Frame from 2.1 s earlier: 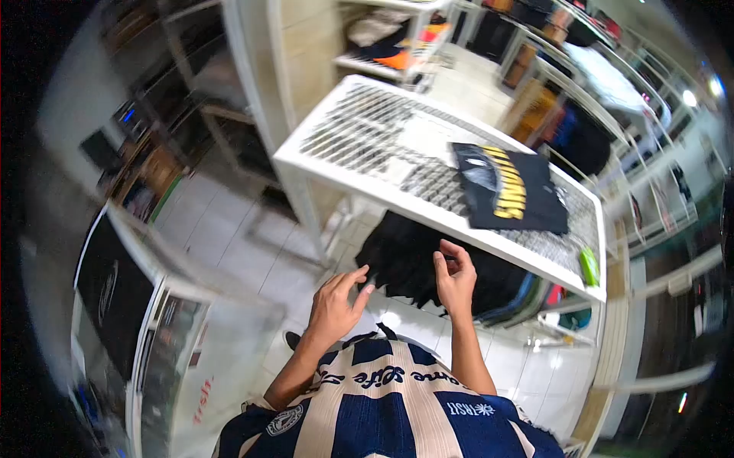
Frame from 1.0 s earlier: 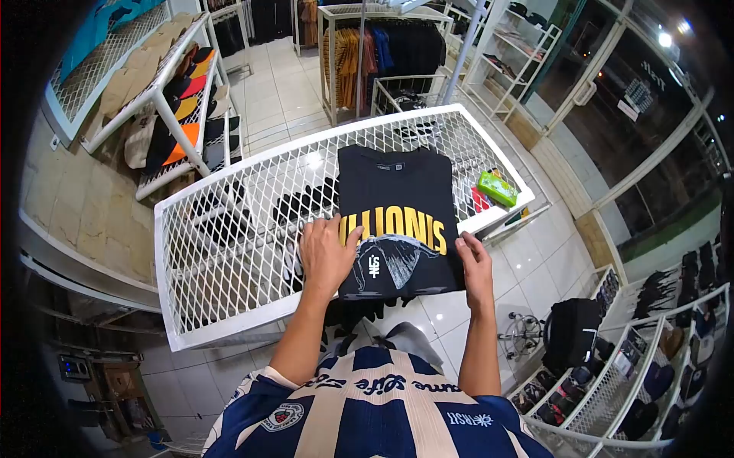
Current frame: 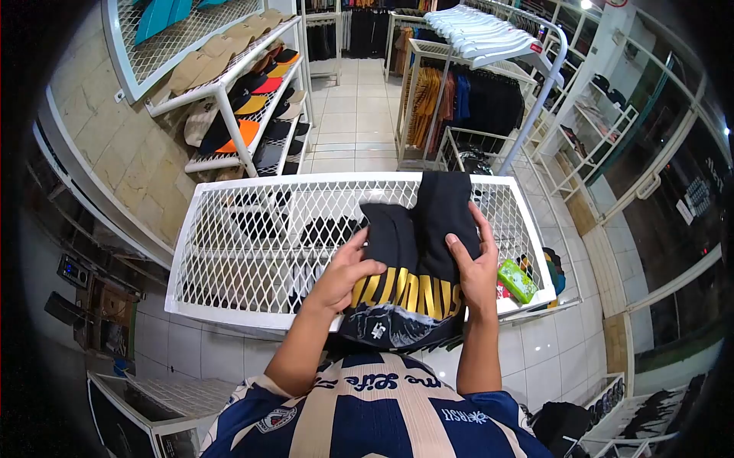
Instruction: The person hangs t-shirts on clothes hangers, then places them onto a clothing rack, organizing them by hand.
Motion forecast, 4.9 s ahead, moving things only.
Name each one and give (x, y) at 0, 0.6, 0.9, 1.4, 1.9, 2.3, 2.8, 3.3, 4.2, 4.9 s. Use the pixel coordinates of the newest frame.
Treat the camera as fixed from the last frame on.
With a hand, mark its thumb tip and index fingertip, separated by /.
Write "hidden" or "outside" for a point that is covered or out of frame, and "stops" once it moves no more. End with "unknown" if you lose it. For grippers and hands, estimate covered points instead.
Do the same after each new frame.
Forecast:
black t-shirt with yellow lettering: (413, 269) (368, 260) (369, 261) (371, 262) (370, 247) (372, 227) (369, 225) (372, 204) (360, 259) (375, 307)
left hand: (382, 269)/(382, 230) (328, 243)/(310, 234) (324, 228)/(316, 228) (339, 211)/(332, 211) (334, 200)/(325, 159) (344, 223)/(312, 198) (337, 288)/(319, 233) (329, 211)/(310, 200) (325, 286)/(305, 247) (345, 376)/(335, 358)
right hand: (448, 235)/(468, 204) (410, 240)/(428, 233) (414, 233)/(424, 234) (414, 212)/(420, 211) (414, 188)/(412, 177) (422, 199)/(435, 198) (416, 278)/(427, 260) (417, 206)/(435, 204) (413, 282)/(439, 263) (423, 353)/(430, 338)

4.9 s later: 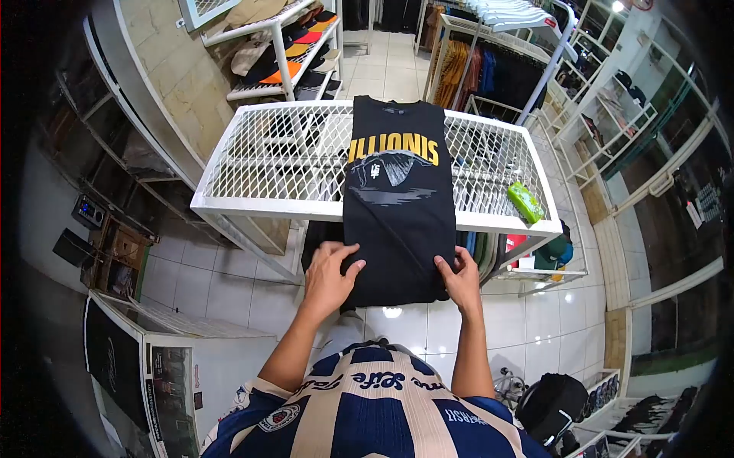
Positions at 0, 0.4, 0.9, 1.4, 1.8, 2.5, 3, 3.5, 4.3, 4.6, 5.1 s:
black t-shirt with yellow lettering: (397, 200) (400, 180) (403, 176) (385, 161) (386, 162) (403, 161) (406, 174) (404, 185) (416, 188) (407, 186) (403, 170)
left hand: (361, 262)/(354, 245) (437, 170)/(425, 161) (438, 125)/(433, 122) (371, 99)/(386, 102) (366, 105)/(378, 102) (396, 130)/(389, 129) (370, 233)/(360, 235) (354, 225)/(354, 236) (331, 217)/(335, 221) (331, 238)/(330, 245) (342, 231)/(330, 222)
right hand: (436, 256)/(444, 247) (439, 223)/(445, 236) (436, 227)/(444, 235) (378, 190)/(379, 184) (399, 105)/(407, 110) (480, 121)/(488, 122) (424, 230)/(429, 234) (437, 214)/(438, 221) (490, 181)/(477, 175) (481, 191)/(490, 185) (350, 116)/(364, 114)

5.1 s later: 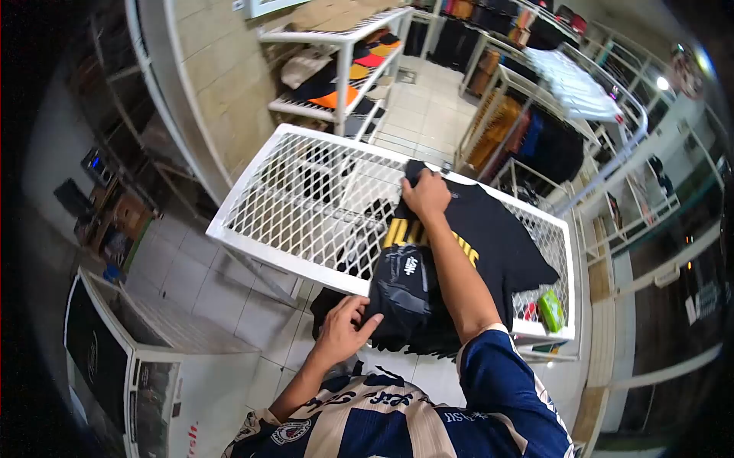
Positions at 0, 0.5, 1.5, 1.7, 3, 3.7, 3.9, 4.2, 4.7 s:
black t-shirt with yellow lettering: (453, 263) (460, 264) (462, 261) (476, 259) (429, 242) (441, 269) (434, 279) (428, 286) (428, 280)
left hand: (380, 318)/(367, 304) (404, 319)/(395, 302) (404, 316)/(397, 279) (462, 337)/(479, 303) (368, 112)/(356, 108) (400, 301)/(386, 310) (327, 287)/(328, 299) (320, 303)/(325, 301) (355, 251)/(367, 242)
right hand: (406, 179)/(421, 180) (422, 170)/(429, 173) (427, 177)/(429, 180) (512, 204)/(510, 208) (509, 231)/(519, 232) (498, 327)/(503, 329) (505, 336)/(501, 339) (512, 330)/(506, 328) (526, 286)/(522, 280)

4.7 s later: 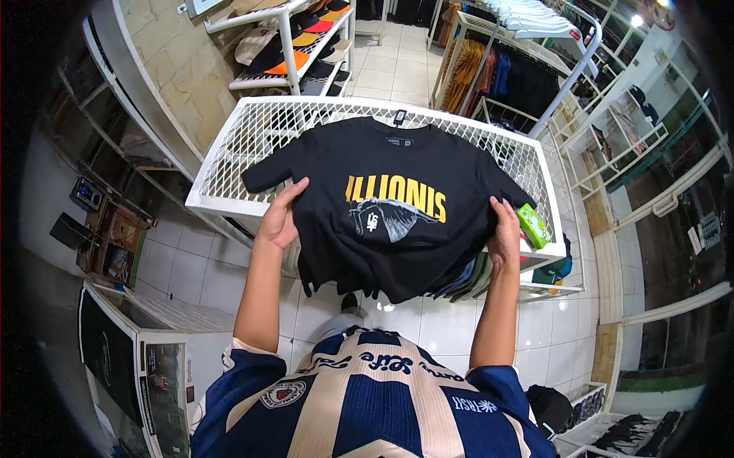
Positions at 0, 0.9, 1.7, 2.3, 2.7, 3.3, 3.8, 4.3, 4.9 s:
black t-shirt with yellow lettering: (392, 208) (389, 168) (387, 172) (389, 168) (391, 153) (382, 181) (381, 163) stops
left hand: (303, 181)/(315, 173) (322, 97)/(318, 101) (297, 223)/(277, 182) (292, 238)/(298, 213) (247, 196)/(244, 182) (265, 247)/(259, 240) (392, 312)/(383, 308) (548, 320)/(540, 314) (596, 251)/(591, 250)
right hand: (492, 198)/(488, 193) (483, 115)/(480, 118) (469, 234)/(498, 210) (475, 255)/(479, 235) (528, 223)/(531, 220) (479, 280)/(482, 278) (473, 324)/(473, 322) (569, 332)/(568, 328) (604, 254)/(603, 251)

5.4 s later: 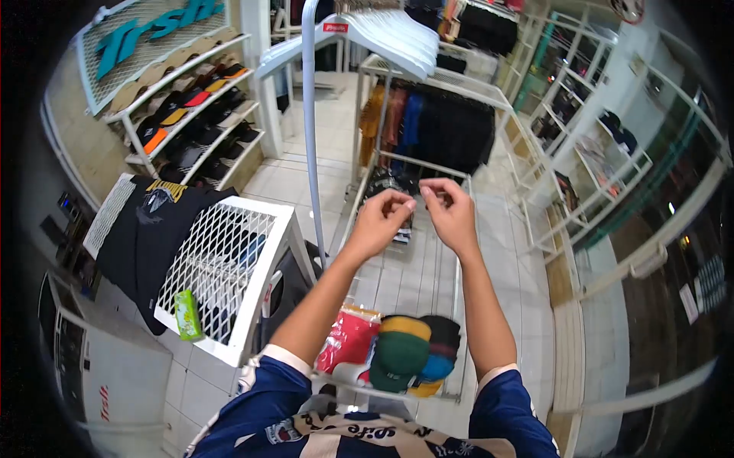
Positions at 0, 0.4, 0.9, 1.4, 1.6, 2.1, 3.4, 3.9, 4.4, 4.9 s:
black t-shirt with yellow lettering: (151, 235) (151, 235) (151, 235) (151, 235) (151, 235) (151, 235) (151, 235) (151, 235) (137, 256) (132, 245)
white hanger with red label: (335, 30) (335, 30) (342, 26) (399, 145) (437, 204) (305, 409) (102, 334) (112, 298) (103, 306) (101, 295)
left hand: (412, 207)/(411, 207) (406, 83)/(395, 83) (374, 50)/(382, 55) (403, 177)/(387, 153) (411, 231)/(401, 202) (292, 425)/(278, 411) (108, 360)/(103, 358) (116, 286)/(106, 271) (95, 260)/(94, 255) (94, 270)/(93, 265)
right hand: (425, 190)/(424, 185) (417, 88)/(426, 76) (392, 58)/(393, 56) (469, 177)/(467, 174) (514, 242)/(509, 238) (350, 413)/(345, 399) (113, 335)/(104, 323) (136, 319)/(132, 306) (126, 330)/(118, 315) (128, 313)/(124, 305)

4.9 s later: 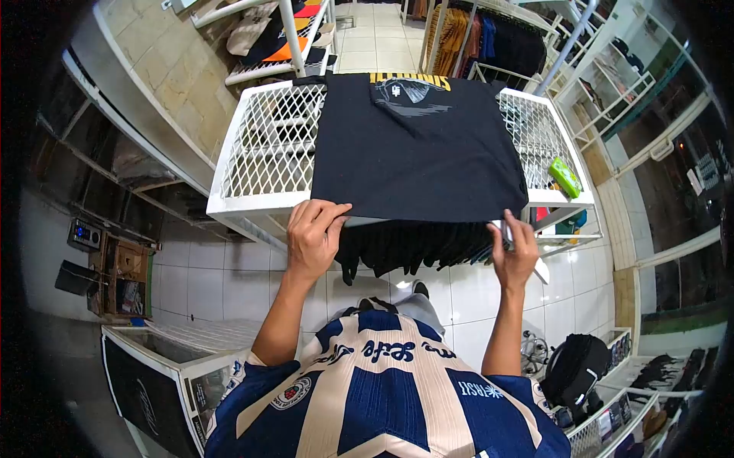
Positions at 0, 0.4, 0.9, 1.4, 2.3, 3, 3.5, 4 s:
black t-shirt with yellow lettering: (413, 147) (414, 146) (415, 147) (417, 150) (410, 148) (409, 142) (411, 141) (403, 167)
white hanger with red label: (476, 218) (469, 196) hidden hidden hidden hidden hidden hidden
left hand: (343, 218)/(346, 207) (354, 232)/(354, 220) (371, 175)/(365, 163) (367, 172)/(358, 158) (372, 157)/(358, 151) (368, 167)/(360, 145) (329, 206)/(331, 203) (365, 214)/(355, 210)
right hand: (492, 227)/(506, 211) (459, 202)/(463, 177) (502, 203)/(508, 190) (522, 248)/(531, 231) (455, 150)/(465, 155) (453, 164)/(464, 149) (483, 203)/(482, 200) (457, 203)/(463, 204)

